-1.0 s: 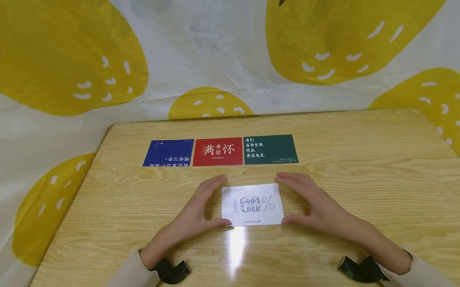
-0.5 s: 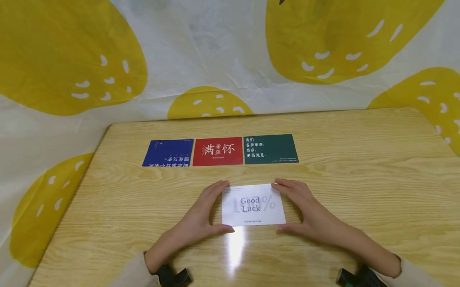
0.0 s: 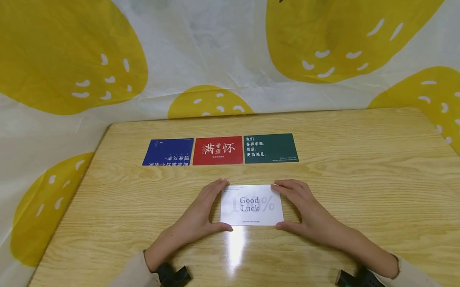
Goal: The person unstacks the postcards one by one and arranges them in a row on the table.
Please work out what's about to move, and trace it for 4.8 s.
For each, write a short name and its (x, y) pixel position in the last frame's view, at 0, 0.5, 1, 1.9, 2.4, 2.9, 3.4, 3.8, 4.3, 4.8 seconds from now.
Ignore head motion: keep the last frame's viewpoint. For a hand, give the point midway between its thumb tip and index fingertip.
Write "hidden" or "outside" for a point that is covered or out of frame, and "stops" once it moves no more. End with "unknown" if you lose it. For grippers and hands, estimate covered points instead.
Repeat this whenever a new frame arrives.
white Good Luck postcard: (252, 204) (252, 203) (251, 204) (253, 202) (263, 196) (281, 177) (305, 160) (316, 150) (325, 144) (328, 145)
left hand: (234, 206) (234, 205) (231, 206) (234, 202) (244, 197) (262, 179) (286, 161) (298, 150) (307, 145) (312, 144)
right hand: (278, 207) (278, 207) (279, 206) (280, 207) (293, 201) (314, 180) (340, 165) (351, 154) (358, 146) (358, 145)

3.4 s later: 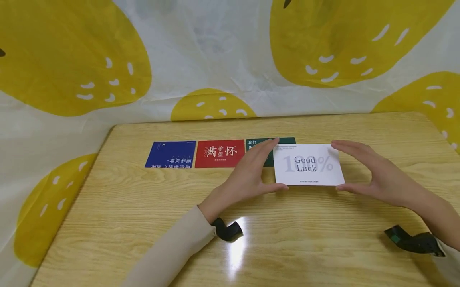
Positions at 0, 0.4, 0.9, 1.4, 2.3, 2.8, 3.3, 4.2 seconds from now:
white Good Luck postcard: (308, 164) (319, 154) (328, 148) stops
left hand: (288, 165) (301, 154) (309, 149) (315, 148) (312, 147) stops
right hand: (343, 170) (355, 159) (361, 151) (361, 150) (356, 150) stops

